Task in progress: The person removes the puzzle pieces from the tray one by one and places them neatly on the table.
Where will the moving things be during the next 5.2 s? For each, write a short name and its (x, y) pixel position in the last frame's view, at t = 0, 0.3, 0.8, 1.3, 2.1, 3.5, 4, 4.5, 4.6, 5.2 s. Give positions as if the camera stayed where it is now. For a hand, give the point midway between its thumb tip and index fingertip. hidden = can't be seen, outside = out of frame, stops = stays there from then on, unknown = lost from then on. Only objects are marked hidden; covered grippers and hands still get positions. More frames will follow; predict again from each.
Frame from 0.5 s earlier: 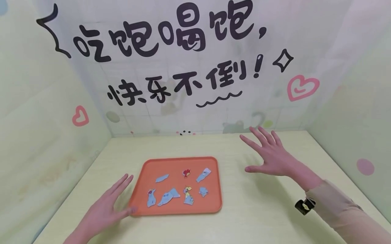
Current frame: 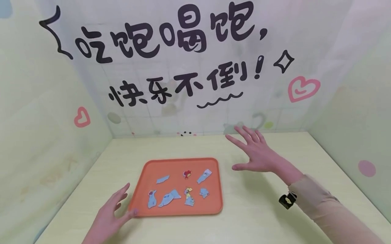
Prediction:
long blue puzzle piece with pink end: (204, 176) (204, 176) (204, 176) (204, 176) (203, 176) (203, 170) (213, 157) (223, 149) (225, 150) (228, 157)
left hand: (131, 195) (131, 197) (128, 206) (128, 204) stops
right hand: (223, 151) (214, 152) (201, 154) (194, 162) (197, 173) (200, 169) (210, 156) (220, 150) (222, 150) (225, 156)

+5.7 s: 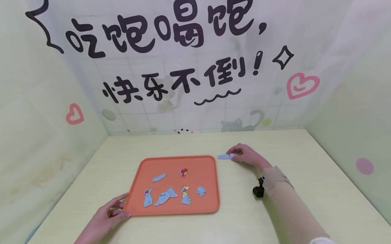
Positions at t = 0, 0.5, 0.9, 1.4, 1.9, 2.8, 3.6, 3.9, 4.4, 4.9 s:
right hand: (223, 156) (222, 155) (222, 156) (222, 156) (221, 156) (200, 167) (192, 189) (193, 191) (193, 191) (195, 186)

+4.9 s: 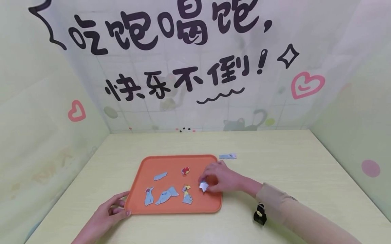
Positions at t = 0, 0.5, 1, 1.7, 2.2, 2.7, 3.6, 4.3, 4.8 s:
small star-like blue puzzle piece: (203, 186) (211, 174) (224, 158) (242, 152) (243, 156) stops
right hand: (196, 185) (203, 173) (218, 157) (234, 151) (235, 155) stops

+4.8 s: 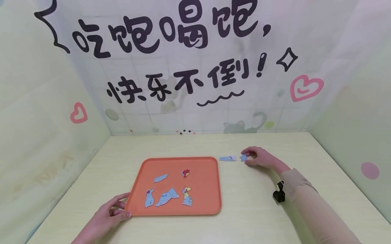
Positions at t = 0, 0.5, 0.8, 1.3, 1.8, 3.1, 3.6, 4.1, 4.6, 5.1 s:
small red puzzle piece: (186, 174) (186, 174) (186, 174) (186, 174) (186, 174) (186, 173) (186, 172) (193, 161) (209, 152) (224, 148)
right hand: (236, 158) (227, 152) (216, 148) (196, 149) (178, 159) (178, 175) (179, 173) (186, 161) (201, 152) (215, 149)

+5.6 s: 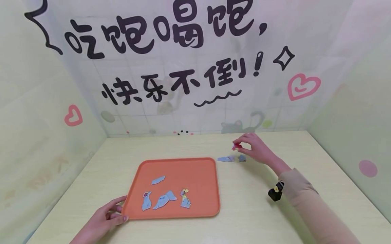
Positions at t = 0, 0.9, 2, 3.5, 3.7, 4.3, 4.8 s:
small red puzzle piece: (237, 147) (254, 151) (255, 157) stops
right hand: (229, 147) (246, 150) (247, 157) (246, 158) (246, 158) (230, 145) (201, 147)

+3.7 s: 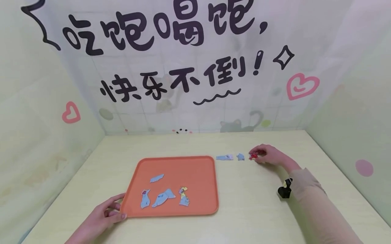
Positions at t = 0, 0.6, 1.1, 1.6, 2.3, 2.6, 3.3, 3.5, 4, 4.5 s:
right hand: (245, 157) (229, 144) (200, 146) (182, 165) (176, 193) (176, 200) (179, 195) stops

